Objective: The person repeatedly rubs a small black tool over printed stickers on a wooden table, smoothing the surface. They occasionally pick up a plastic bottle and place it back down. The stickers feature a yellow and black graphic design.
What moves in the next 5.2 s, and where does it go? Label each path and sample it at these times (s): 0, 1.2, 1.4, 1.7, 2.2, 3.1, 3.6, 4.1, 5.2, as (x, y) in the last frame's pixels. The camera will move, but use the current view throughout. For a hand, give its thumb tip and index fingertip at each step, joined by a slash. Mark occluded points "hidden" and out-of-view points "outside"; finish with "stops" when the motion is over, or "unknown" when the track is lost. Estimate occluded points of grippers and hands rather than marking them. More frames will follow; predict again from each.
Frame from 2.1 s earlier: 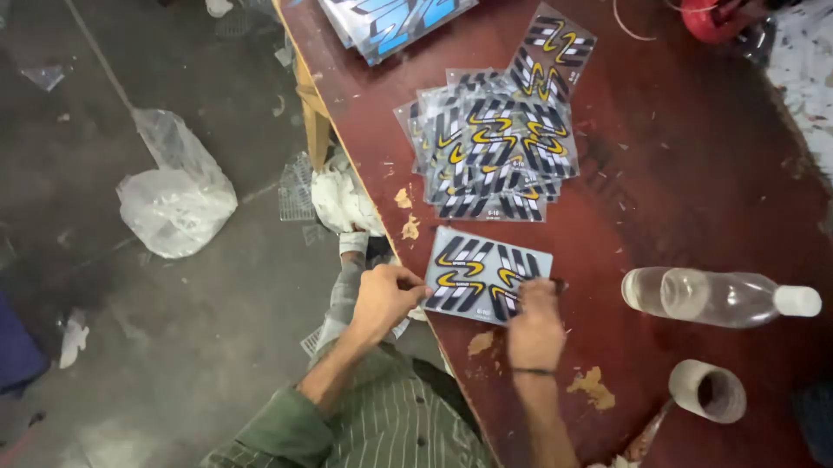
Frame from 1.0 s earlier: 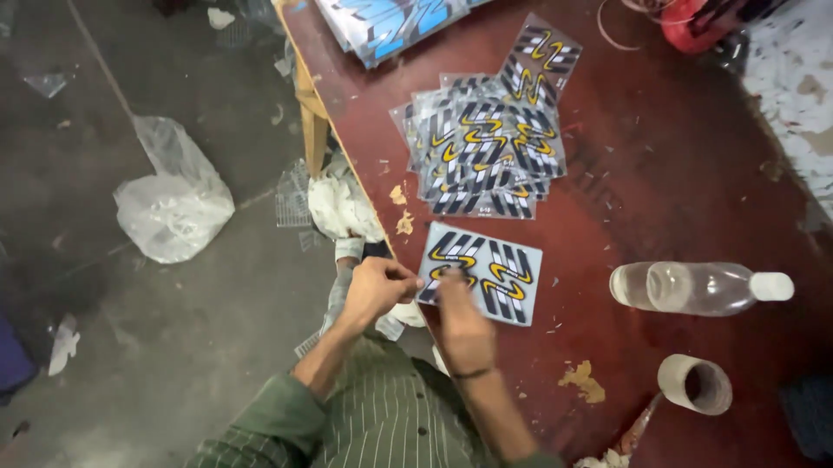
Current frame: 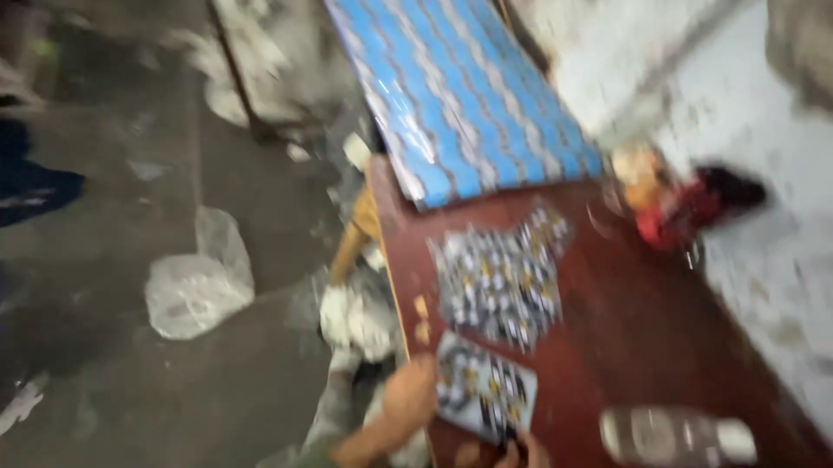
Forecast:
small black rubbing tool: hidden hidden hidden hidden (441, 375) (479, 426) (512, 460) (518, 467) (525, 378)
yellow and black sticker sheet: (482, 387) (512, 230) (512, 230) (512, 230) (512, 230) (512, 230) (512, 230) hidden hidden
yellow and black sticker sheet: hidden (471, 369) (473, 380) (476, 384) (474, 383) (472, 377) (464, 348) (526, 228) (522, 206)
yellow and black sticker sheet: hidden hidden hidden hidden hidden hidden hidden (448, 343) (477, 370)
left hand: (428, 385)/(430, 378) (420, 369)/(413, 361) (419, 371)/(413, 364) (418, 377)/(414, 371) (419, 378)/(414, 373) (423, 367)/(430, 349) (461, 342)/(474, 327) (446, 295)/(427, 272) (430, 389)/(418, 393)

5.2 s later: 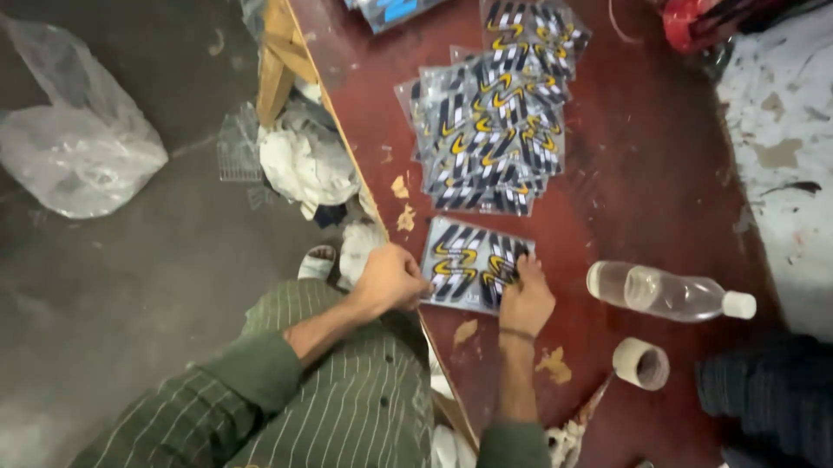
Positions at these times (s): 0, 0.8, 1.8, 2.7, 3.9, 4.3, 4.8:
small black rubbing tool: (523, 261) (438, 277) (512, 279) hidden (567, 350) (561, 350) (546, 347)
yellow and black sticker sheet: (478, 266) (477, 275) (513, 162) stops
yellow and black sticker sheet: hidden hidden (464, 256) (466, 268) (500, 191) (459, 244) (468, 248)
left hand: (427, 292)/(414, 297) (422, 287)/(411, 292) (417, 265)/(405, 257) (420, 282)/(410, 279) (468, 160)/(466, 158) (423, 229)/(413, 231) (444, 242)/(441, 238)
right hand: (505, 279)/(500, 267) (453, 310)/(441, 284) (510, 302)/(515, 280) (475, 259)/(468, 242) (569, 362)/(582, 349) (567, 367)/(576, 355) (557, 364)/(563, 355)

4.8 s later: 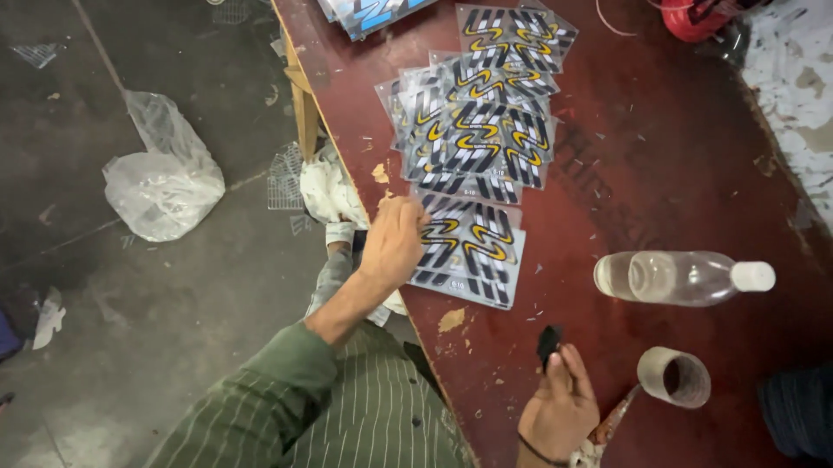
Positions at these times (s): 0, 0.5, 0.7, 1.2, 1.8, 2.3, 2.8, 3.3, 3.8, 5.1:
small black rubbing tool: (548, 343) (503, 332) (438, 287) (454, 263) (755, 280) (733, 299) (753, 314) (775, 330) (800, 347) hidden
clear plastic bottle with white cap: (682, 277) (682, 277) (682, 277) (682, 277) (682, 277) (648, 287) outside (702, 287) (685, 263) (685, 263)
yellow and black sticker sheet: (465, 239) (474, 253) (475, 243) (570, 91) (510, 78) stops
yellow and black sticker sheet: (454, 254) (454, 254) (454, 254) (454, 254) (454, 254) (454, 254) (454, 254) (454, 254) (458, 259) (474, 258)
left hand: (427, 223)/(422, 217) (454, 210)/(452, 201) (472, 205)/(467, 196) (488, 55)/(485, 28) (379, 264)/(374, 248) (351, 273)/(345, 258) (349, 291)/(342, 273) (382, 288)/(375, 265) (407, 256)/(403, 248) (419, 266)/(416, 268)
right hand: (560, 361)/(567, 352) (508, 350)/(518, 333) (438, 308)/(440, 292) (461, 291)/(456, 263) (725, 291)/(753, 275) (655, 290)/(739, 307) (827, 417)/(807, 372) (726, 301)/(831, 315) (763, 314)/(766, 301) (472, 254)/(463, 222)

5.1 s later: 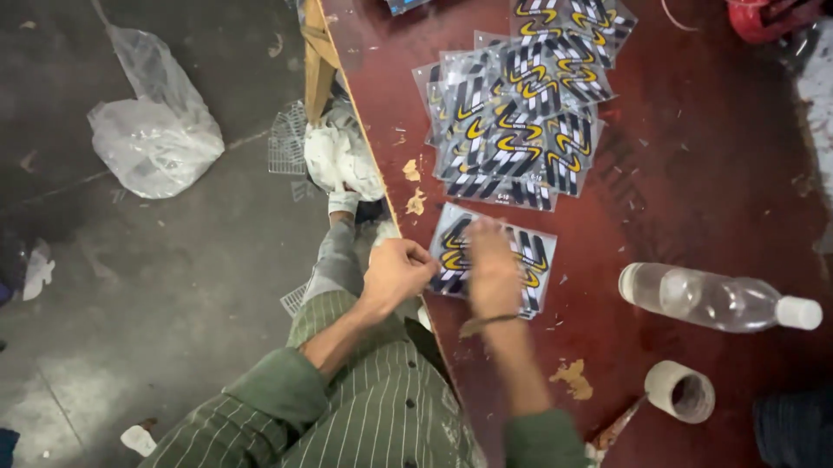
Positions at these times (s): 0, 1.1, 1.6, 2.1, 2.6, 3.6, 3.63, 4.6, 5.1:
small black rubbing tool: hidden (559, 296) (546, 291) (534, 286) (523, 282) (547, 292) (546, 289) hidden hidden
yellow and black sticker sheet: (492, 260) (504, 143) (504, 143) (504, 143) (504, 143) hidden hidden hidden hidden
yellow and black sticker sheet: hidden (486, 254) (489, 259) (489, 258) (486, 254) (511, 123) stops
left hand: (432, 262)/(428, 263) (436, 226)/(426, 221) (429, 262)/(420, 255) (430, 264)/(420, 257) (429, 262)/(418, 253) (457, 160)/(449, 145) (452, 183)/(444, 173) (435, 243)/(427, 233) (433, 241)/(424, 233)
right hand: (487, 251)/(481, 218) (559, 308)/(564, 288) (470, 274)/(471, 241) (490, 244)/(488, 214) (516, 305)/(518, 283) (552, 304)/(560, 281) (546, 304)/(555, 278) (484, 237)/(488, 212) (483, 230)/(483, 208)

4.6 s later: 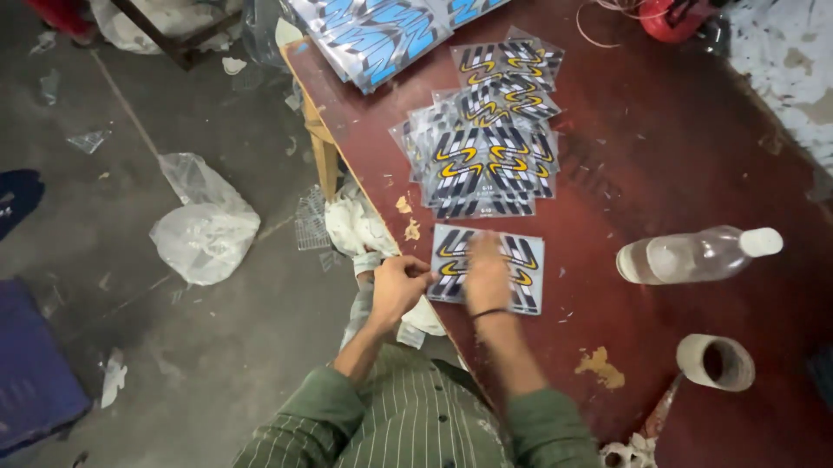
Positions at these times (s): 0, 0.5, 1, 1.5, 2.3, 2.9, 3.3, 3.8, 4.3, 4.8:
small black rubbing tool: hidden hidden hidden (504, 287) (505, 316) (516, 313) (534, 304) hidden hidden hidden
yellow and black sticker sheet: (485, 269) (482, 265) (481, 269) (477, 267) (474, 171) stops
yellow and black sticker sheet: hidden hidden hidden hidden (473, 275) (506, 282) (476, 267) (478, 269) (481, 275) (480, 276)
left hand: (433, 276)/(425, 269) (430, 274)/(422, 269) (427, 272)/(421, 268) (432, 276)/(417, 273) (432, 247)/(430, 229) (455, 264)/(466, 244) (427, 235)/(418, 226) (425, 287)/(416, 282) stops
right hand: (478, 264)/(477, 241) (476, 258)/(471, 238) (492, 292)/(486, 265) (491, 322)/(495, 286) (508, 339)/(504, 312) (524, 342)/(522, 313) (545, 318)/(549, 297) (445, 303)/(441, 281) (467, 262)/(457, 246) (461, 297)/(450, 273)

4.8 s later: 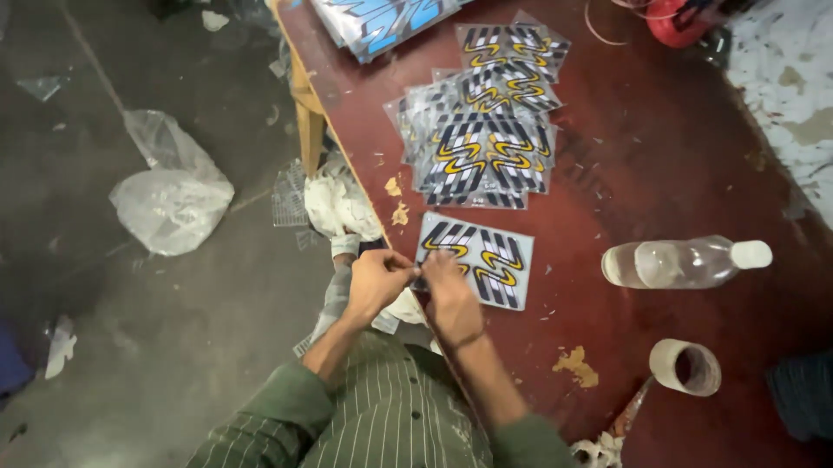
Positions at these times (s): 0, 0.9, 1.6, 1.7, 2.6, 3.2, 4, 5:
small black rubbing tool: hidden (481, 279) (503, 288) (512, 296) (524, 313) (532, 317) hidden hidden
yellow and black sticker sheet: (474, 260) (470, 254) (471, 256) (471, 261) (468, 265) (512, 134) (483, 153) (483, 153)
left hand: (415, 267)/(408, 265) (418, 263)/(406, 258) (419, 258)/(411, 253) (418, 261)/(417, 251) (415, 268)/(420, 250) (444, 161)/(432, 143) (413, 266)/(408, 268) (415, 270)/(411, 271)
right hand: (453, 280)/(443, 255) (494, 293)/(491, 268) (509, 305)/(510, 289) (517, 307)/(518, 295) (528, 324)/(532, 316) (534, 330)/(542, 318) (474, 291)/(474, 262) (472, 256)/(468, 227)

